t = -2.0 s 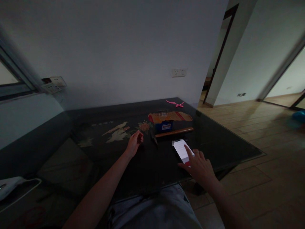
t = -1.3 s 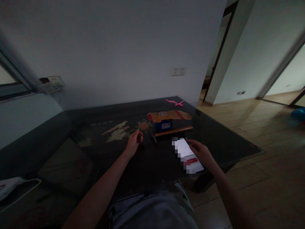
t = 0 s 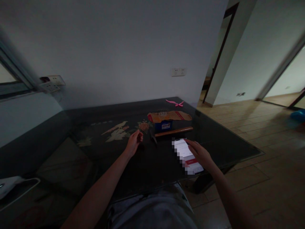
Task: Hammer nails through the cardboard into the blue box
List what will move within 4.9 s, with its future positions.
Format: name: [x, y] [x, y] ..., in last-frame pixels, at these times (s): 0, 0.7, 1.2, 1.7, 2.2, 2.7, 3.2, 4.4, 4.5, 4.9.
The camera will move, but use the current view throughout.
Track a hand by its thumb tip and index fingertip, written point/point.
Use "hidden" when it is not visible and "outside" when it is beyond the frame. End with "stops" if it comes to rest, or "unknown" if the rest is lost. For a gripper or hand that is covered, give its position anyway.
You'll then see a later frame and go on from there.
smartphone: [188, 156] [188, 156] [188, 156] [188, 155] [185, 154] [199, 148] [212, 143] stops
right hand: [189, 147]/[184, 140] [190, 150]/[186, 141] [190, 150]/[186, 141] [191, 147]/[188, 142] [181, 159]/[185, 144] [197, 153]/[202, 140] [209, 146]/[217, 134] [207, 142]/[214, 133] stops

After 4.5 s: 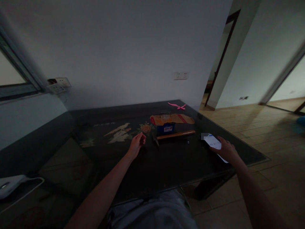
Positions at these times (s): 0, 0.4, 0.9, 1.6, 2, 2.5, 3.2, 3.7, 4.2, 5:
right hand: [211, 146]/[218, 137] [212, 147]/[219, 138] [213, 145]/[221, 137] [211, 146]/[218, 138] [212, 146]/[218, 139] [211, 146]/[218, 138] [210, 146]/[217, 138] [209, 145]/[220, 136] [175, 140]/[177, 144] [169, 139]/[171, 143]

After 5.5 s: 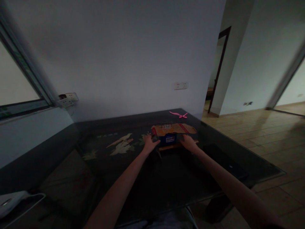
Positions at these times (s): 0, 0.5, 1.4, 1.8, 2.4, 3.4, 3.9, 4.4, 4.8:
blue box: [168, 139] [160, 136] [140, 158] [135, 159] stops
brown cardboard with red stripes: [173, 129] [163, 127] [144, 144] [141, 147] stops
left hand: [160, 140]/[156, 135] [156, 138]/[154, 133] [130, 167]/[131, 158] [127, 142]/[127, 139] [133, 141]/[134, 141] [122, 138]/[123, 139] [99, 165]/[103, 164] [96, 165]/[98, 160] [95, 163]/[98, 160]

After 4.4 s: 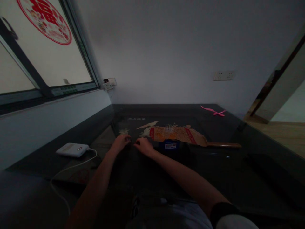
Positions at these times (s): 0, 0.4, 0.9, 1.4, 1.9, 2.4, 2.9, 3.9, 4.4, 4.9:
left hand: [129, 141]/[131, 138] [129, 140]/[131, 138] [130, 140]/[131, 139] [130, 140]/[132, 139] [137, 133]/[140, 132] [167, 129]/[167, 130] [166, 128]/[167, 129] [126, 142]/[129, 142] stops
right hand: [135, 146]/[135, 146] [131, 139]/[132, 140] [134, 140]/[134, 140] [138, 153]/[136, 152] [168, 150]/[164, 151] [169, 129]/[167, 128] [169, 127]/[167, 126] [145, 139]/[145, 139] [135, 140]/[134, 140] [136, 142]/[135, 143]

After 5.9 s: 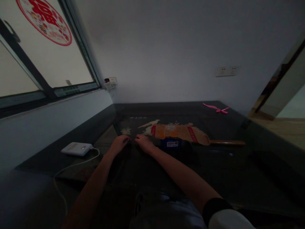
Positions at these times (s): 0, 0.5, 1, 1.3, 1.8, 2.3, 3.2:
left hand: [127, 141]/[131, 140] [121, 138]/[124, 137] [125, 141]/[125, 138] [128, 140]/[129, 138] [128, 142]/[128, 140] [130, 144]/[129, 144] [132, 135]/[131, 136]
right hand: [137, 142]/[135, 142] [138, 144]/[134, 144] [139, 143]/[134, 143] [139, 142]/[135, 142] [139, 142]/[135, 142] [138, 143]/[135, 143] [207, 162]/[198, 162]

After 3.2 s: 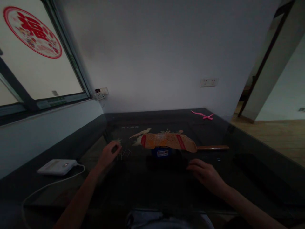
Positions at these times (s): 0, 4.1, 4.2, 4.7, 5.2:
blue box: [162, 153] [116, 138] [120, 138] stops
brown cardboard with red stripes: [167, 141] [117, 131] [118, 129] stops
hammer with wooden handle: [202, 148] [139, 137] [141, 143] stops
left hand: [122, 146]/[120, 147] [135, 122]/[136, 118] [143, 124]/[145, 122] [167, 145]/[167, 149] [170, 150]/[168, 156]
right hand: [196, 169]/[187, 169] [139, 149]/[142, 142] [144, 146]/[145, 144] [169, 150]/[168, 153] [169, 154]/[168, 155]

